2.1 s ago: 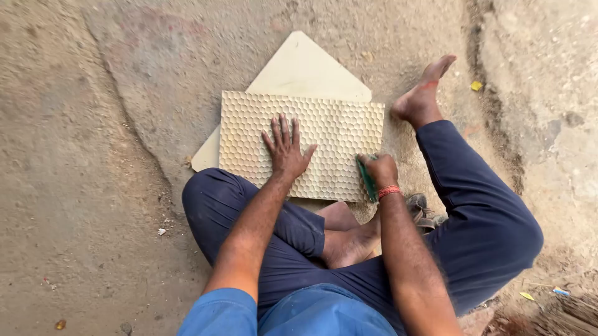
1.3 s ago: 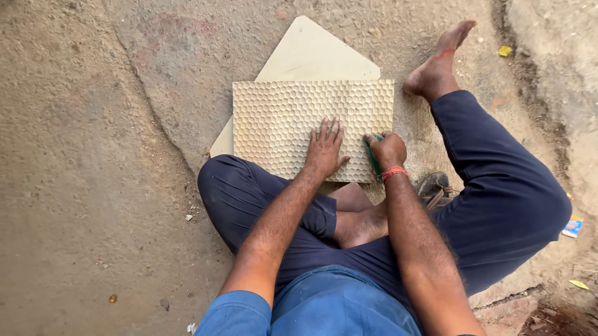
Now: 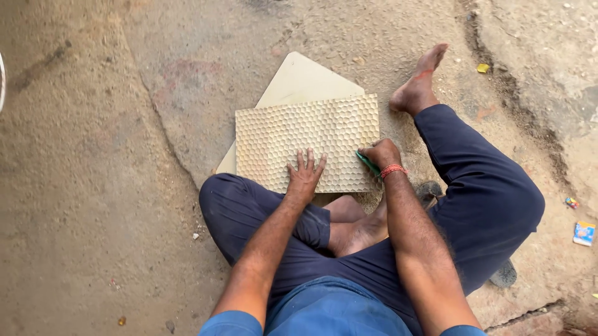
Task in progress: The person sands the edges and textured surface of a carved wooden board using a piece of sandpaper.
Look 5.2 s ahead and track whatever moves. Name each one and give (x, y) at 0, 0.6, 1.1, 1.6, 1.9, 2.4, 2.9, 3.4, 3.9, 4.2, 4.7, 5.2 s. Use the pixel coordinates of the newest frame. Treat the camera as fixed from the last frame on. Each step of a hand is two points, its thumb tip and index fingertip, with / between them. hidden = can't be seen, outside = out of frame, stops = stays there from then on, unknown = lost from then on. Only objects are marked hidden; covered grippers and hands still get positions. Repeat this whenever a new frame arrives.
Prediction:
honeycomb-carved wooden board: (308, 147) (291, 88) (302, 63) (301, 68) (299, 57) (313, 96) (314, 106) (306, 115) (305, 115) (300, 113) (293, 115) (273, 85)
folded green sandpaper: (368, 163) (410, 115) (399, 96) (400, 95) (407, 90) (406, 97) (376, 132) (366, 136) (368, 134) (362, 126) (359, 137) (358, 115)
left hand: (310, 186)/(324, 154) (284, 96)/(298, 84) (295, 52)/(303, 29) (295, 64)/(305, 42) (294, 64)/(298, 53) (304, 130)/(322, 114) (316, 146)/(327, 124) (321, 161)/(322, 138) (318, 154)/(311, 160) (286, 141)/(291, 147) (276, 136)/(276, 135) (258, 118)/(254, 112)
right hand: (359, 150)/(373, 151) (416, 80)/(411, 88) (406, 65)/(403, 72) (408, 64)/(405, 73) (418, 60)/(413, 69) (420, 66)/(417, 76) (370, 109)/(380, 114) (360, 114)/(365, 122) (359, 112)/(366, 119) (351, 103)/(359, 108) (346, 117)/(360, 119) (344, 88)/(352, 94)

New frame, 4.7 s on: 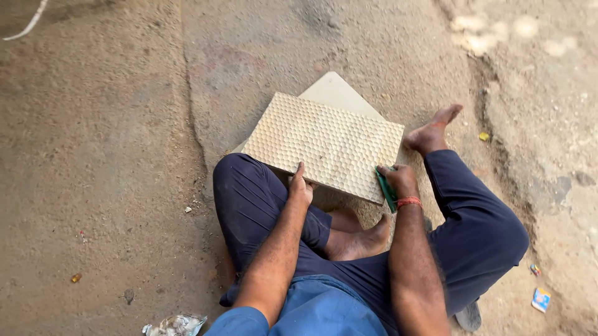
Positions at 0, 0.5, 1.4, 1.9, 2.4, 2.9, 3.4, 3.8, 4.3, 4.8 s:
honeycomb-carved wooden board: (323, 147) (324, 120) (287, 100) (278, 107) (275, 95) (267, 87) (286, 96) (288, 107) (294, 114) (295, 125)
folded green sandpaper: (386, 189) (401, 174) (407, 176) (407, 171) (409, 149) (392, 111) (404, 106) (402, 108) (403, 109) (389, 135)
left hand: (302, 163)/(300, 161) (298, 146)/(293, 137) (274, 175)/(257, 153) (276, 184)/(253, 158) (272, 173)/(254, 146) (266, 156)/(253, 136) (281, 154)/(276, 144) (288, 162)/(282, 153) (337, 164)/(346, 158) (342, 162)/(350, 170)
right hand: (378, 167)/(390, 171) (396, 145)/(400, 152) (411, 150)/(407, 155) (409, 145)/(405, 146) (412, 124)/(409, 125) (391, 89)/(389, 91) (400, 85)/(399, 89) (398, 92)/(396, 93) (398, 93)/(398, 94) (375, 136)/(381, 136)

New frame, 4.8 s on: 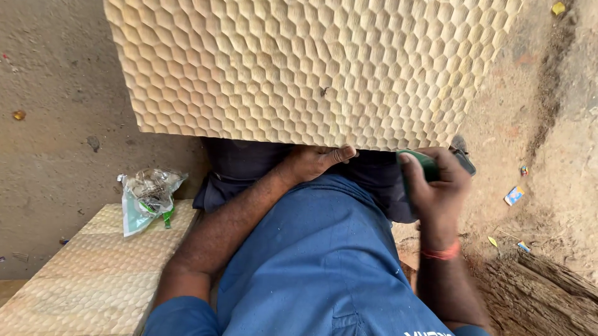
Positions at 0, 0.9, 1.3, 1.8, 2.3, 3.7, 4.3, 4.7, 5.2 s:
honeycomb-carved wooden board: (310, 45) (302, 49) (298, 47) (298, 43) (302, 45) (304, 50) (304, 49) (307, 48) (309, 49)
folded green sandpaper: (421, 165) (397, 152) (393, 150) (393, 147) (394, 146) (385, 159) (386, 160) (379, 159) (373, 162)
left hand: (350, 153)/(354, 148) (358, 151)/(365, 150) (356, 149)/(363, 146) (356, 149)/(362, 148) (358, 150)/(363, 148) (354, 156)/(358, 148) (354, 154)/(358, 147) (351, 152)/(360, 144) (349, 150)/(352, 131)
right hand: (406, 154)/(412, 156) (379, 140)/(397, 153) (378, 140)/(394, 150) (377, 139)/(394, 149) (377, 139)/(395, 151) (370, 148)/(387, 160) (370, 148)/(386, 160) (363, 149)/(379, 159) (358, 150)/(373, 159)

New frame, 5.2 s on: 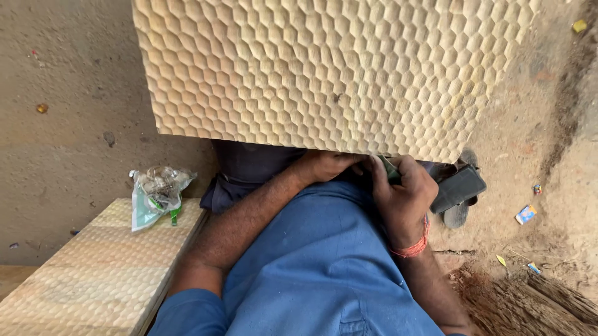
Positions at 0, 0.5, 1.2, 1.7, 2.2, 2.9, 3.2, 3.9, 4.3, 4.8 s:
honeycomb-carved wooden board: (329, 52) (325, 50) (324, 42) (332, 37) (319, 45) (332, 40) (335, 50) (330, 56) (337, 55) (330, 53)
folded green sandpaper: (389, 169) (395, 164) (392, 162) (393, 164) (381, 161) (411, 175) (399, 178) (402, 168) (403, 174) (438, 170)
left hand: (363, 155)/(367, 135) (363, 153)/(370, 142) (364, 149)/(372, 138) (365, 162)/(376, 147) (355, 145)/(369, 149) (358, 149)/(381, 148) (361, 152)/(379, 150) (365, 151)/(371, 135) (366, 152)/(371, 131) (365, 154)/(382, 151)
right hand: (373, 156)/(389, 166) (380, 150)/(394, 163) (377, 147)/(395, 163) (379, 152)/(394, 166) (368, 155)/(382, 162) (399, 162)/(411, 178) (388, 166)/(400, 176) (388, 156)/(403, 171) (389, 158)/(403, 169) (429, 151)/(440, 167)

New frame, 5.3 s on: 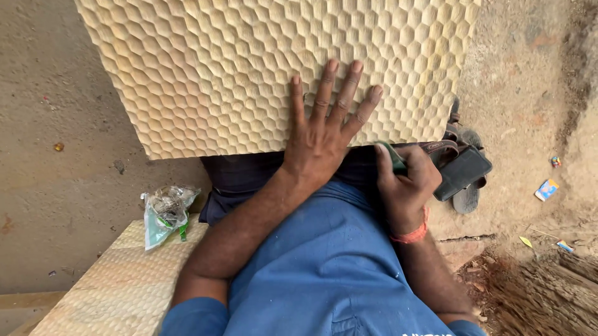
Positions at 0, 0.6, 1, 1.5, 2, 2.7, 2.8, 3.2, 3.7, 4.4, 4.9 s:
folded green sandpaper: (394, 159) (395, 151) (397, 148) (396, 145) (407, 153) (407, 147) (407, 158) (417, 157) (415, 157) (420, 148) (415, 161)
left hand: (342, 119)/(378, 88) (349, 113)/(375, 83) (356, 118)/(371, 88) (354, 118)/(372, 88) (349, 116)/(373, 89) (351, 123)/(371, 92) (348, 122)/(373, 91) (344, 121)/(371, 94) (346, 120)/(373, 89) (345, 121)/(375, 91) (351, 124)/(374, 94)
right hand: (381, 147)/(395, 158) (382, 138)/(398, 153) (382, 135)/(399, 152) (381, 135)/(397, 151) (391, 140)/(406, 156) (392, 137)/(410, 158) (392, 139)/(410, 160) (404, 142)/(419, 157) (399, 138)/(420, 160) (404, 137)/(422, 157) (402, 142)/(422, 160)

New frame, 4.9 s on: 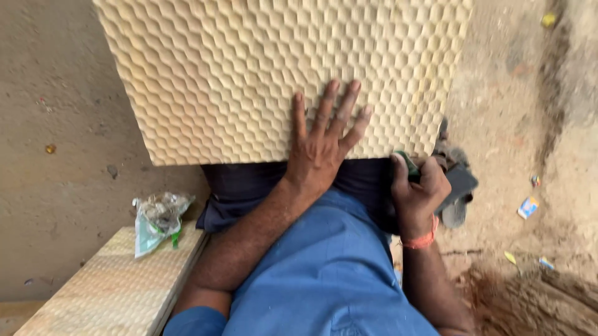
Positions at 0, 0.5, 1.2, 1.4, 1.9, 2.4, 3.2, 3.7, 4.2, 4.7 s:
honeycomb-carved wooden board: (285, 64) (278, 63) (275, 61) (276, 64) (280, 66) (275, 61) (269, 63) (276, 65) (271, 65) (269, 65)
folded green sandpaper: (409, 167) (410, 163) (410, 151) (411, 160) (410, 168) (420, 156) (420, 151) (414, 170) (417, 160) (418, 156)
left hand: (348, 130)/(370, 102) (339, 130)/(364, 99) (338, 128)/(365, 102) (346, 130)/(365, 101) (342, 131)/(366, 101) (338, 125)/(365, 100) (342, 132)/(363, 102) (339, 129)/(364, 102) (329, 129)/(362, 104) (342, 132)/(363, 103)
right hand: (396, 148)/(416, 166) (396, 148)/(411, 162) (398, 141)/(411, 157) (397, 143)/(410, 163) (400, 152)/(415, 169) (408, 142)/(420, 158) (407, 140)/(421, 151) (404, 153)/(416, 167) (403, 145)/(417, 162) (406, 144)/(415, 162)

